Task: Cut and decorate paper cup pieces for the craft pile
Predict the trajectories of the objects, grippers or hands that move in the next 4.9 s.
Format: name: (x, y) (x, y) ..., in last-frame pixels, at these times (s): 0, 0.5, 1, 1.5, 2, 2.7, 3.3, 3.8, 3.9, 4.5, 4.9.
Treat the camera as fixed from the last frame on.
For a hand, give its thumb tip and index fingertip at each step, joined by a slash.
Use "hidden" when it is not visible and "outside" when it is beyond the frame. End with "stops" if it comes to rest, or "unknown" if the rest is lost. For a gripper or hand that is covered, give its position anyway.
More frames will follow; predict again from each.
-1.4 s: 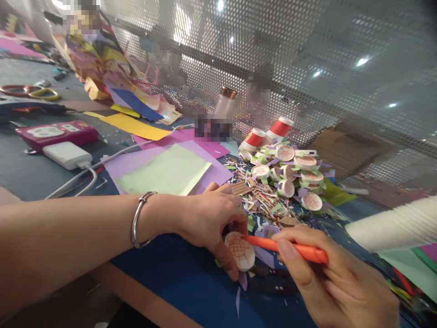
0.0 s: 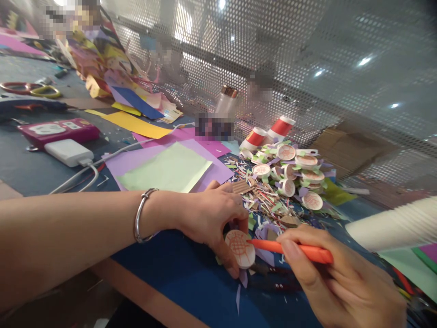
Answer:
orange marker pen: (290, 250) (288, 249) (290, 249) (291, 255) (297, 263) (295, 260) (296, 259) (289, 260) (291, 263) (291, 258) (296, 261)
right hand: (289, 242)/(281, 246) (287, 243)/(280, 246) (288, 243)/(280, 244) (290, 249)/(283, 254) (292, 252)/(286, 257) (289, 249)/(283, 253) (294, 248)/(285, 256) (287, 250)/(279, 259) (289, 251)/(282, 261) (290, 245)/(283, 255) (292, 248)/(285, 256)

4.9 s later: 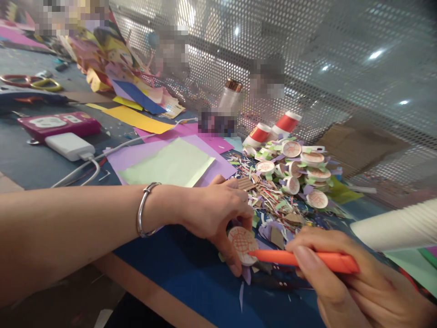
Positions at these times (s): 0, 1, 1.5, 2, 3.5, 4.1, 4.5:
orange marker pen: (303, 260) (290, 257) (287, 255) (290, 258) (277, 241) (278, 246) (282, 241)
left hand: (238, 279)/(242, 236) (237, 276)/(245, 236) (234, 270)/(246, 237) stops
right hand: (299, 247)/(291, 254) (292, 244)/(285, 257) (286, 245)/(278, 253) (291, 245)/(283, 257) (278, 237)/(269, 237) (282, 240)/(272, 244) (285, 234)/(277, 237)

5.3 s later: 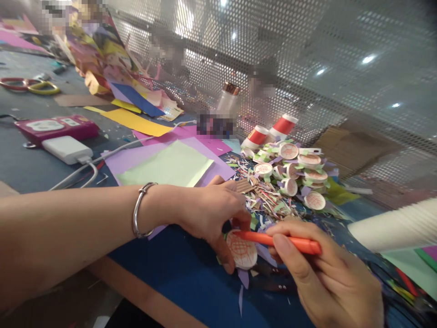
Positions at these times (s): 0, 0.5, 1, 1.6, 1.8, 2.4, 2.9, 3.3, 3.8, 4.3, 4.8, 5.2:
orange marker pen: (277, 241) (276, 245) (292, 242) (288, 247) (288, 247) (280, 246) (301, 254) (275, 251) (251, 249) (234, 248) stops
round crosshatched paper cup craft: (242, 249) (242, 249) (242, 249) (242, 249) (242, 249) (242, 250) (243, 249) (250, 213) (253, 181) (258, 193) (274, 206) (274, 203)
left hand: (235, 273)/(237, 238) (232, 271)/(241, 240) (232, 271)/(241, 239) (233, 275)/(244, 239) (232, 272)/(242, 239) (232, 270)/(240, 239) (233, 273)/(244, 237) (246, 237)/(245, 201) (243, 197)/(246, 171) (245, 210)/(253, 180) (269, 215)/(264, 185) (264, 203)/(257, 181)
right hand: (281, 237)/(271, 237) (280, 243)/(270, 243) (294, 236)/(284, 238) (286, 243)/(278, 242) (286, 244)/(278, 243) (281, 245)/(271, 242) (296, 248)/(291, 246) unknown

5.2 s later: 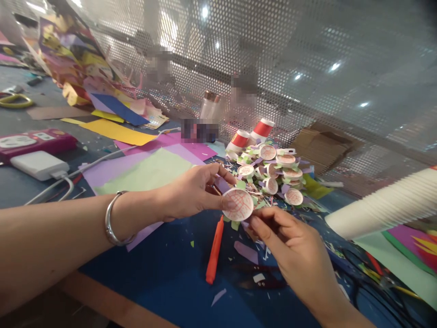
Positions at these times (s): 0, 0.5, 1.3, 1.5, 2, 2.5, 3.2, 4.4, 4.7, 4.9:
round crosshatched paper cup craft: (238, 205) (257, 188) (286, 147) (290, 148) stops
light green paper sheet: (147, 174) (147, 174) (147, 174) (147, 174) (147, 174) (154, 184) (161, 169) (251, 187) (250, 180) (239, 159)
left hand: (239, 205)/(234, 184) (223, 169)/(208, 143) (225, 193)/(228, 176) (224, 182)/(221, 183) (195, 157)/(195, 157) (179, 182)/(189, 172) (180, 181)/(197, 175) (218, 173)/(210, 147) (214, 167)/(217, 166) (203, 156)/(210, 154)
right hand: (251, 218)/(250, 225) (269, 202)/(266, 208) (293, 144)/(294, 145) (296, 150)/(296, 152) (285, 206)/(283, 225) (280, 214)/(285, 235) (279, 219)/(278, 233) (276, 208)/(286, 236) (283, 205)/(286, 228) (292, 202)/(285, 210)

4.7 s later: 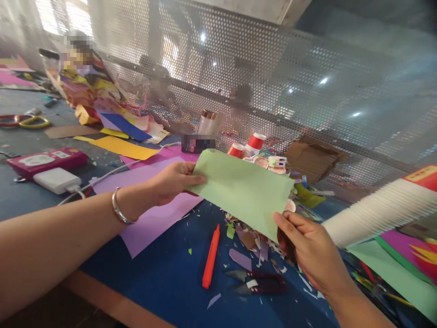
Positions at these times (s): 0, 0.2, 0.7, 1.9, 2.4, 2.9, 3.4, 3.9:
light green paper sheet: (242, 191) (233, 172) (235, 189) (191, 189) stops
yellow paper strip: (122, 147) (122, 147) (122, 147) (105, 143) (108, 143) (169, 161) (272, 191) (284, 183)
left hand: (210, 180)/(213, 179) (201, 170)/(207, 168) (201, 190)/(211, 182) (165, 163)/(164, 156) (153, 170)/(150, 163) unknown
right hand: (272, 214)/(277, 235) (280, 211)/(276, 219) (273, 217)/(273, 208) (268, 226)/(265, 224) (268, 227)/(264, 225) (270, 227)/(266, 225) (305, 211)/(279, 208) (290, 210)/(287, 213)

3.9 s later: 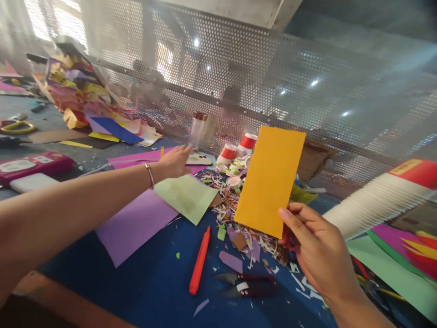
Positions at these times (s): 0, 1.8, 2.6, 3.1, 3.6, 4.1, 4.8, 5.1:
yellow paper strip: (271, 180) (239, 202) (190, 225) stops
smartphone: (198, 159) hidden (199, 157) (198, 145) stops
red and white paper cup: (248, 142) (248, 142) (248, 142) (248, 142) (248, 142) (248, 142) (250, 138) (251, 129)
left hand: (194, 169)/(197, 158) (228, 175)/(225, 160) (184, 159)/(183, 155) (186, 146)/(184, 145) (188, 134)/(186, 130) (256, 138)/(254, 128) (256, 134)/(253, 128) (256, 127)/(253, 112)
right hand: (278, 208)/(276, 211) (255, 222)/(249, 225) (250, 233)/(246, 244) (252, 234)/(245, 239) (254, 238)/(245, 242) (256, 234)/(248, 240) (259, 235)/(249, 237) (260, 234)/(250, 242)

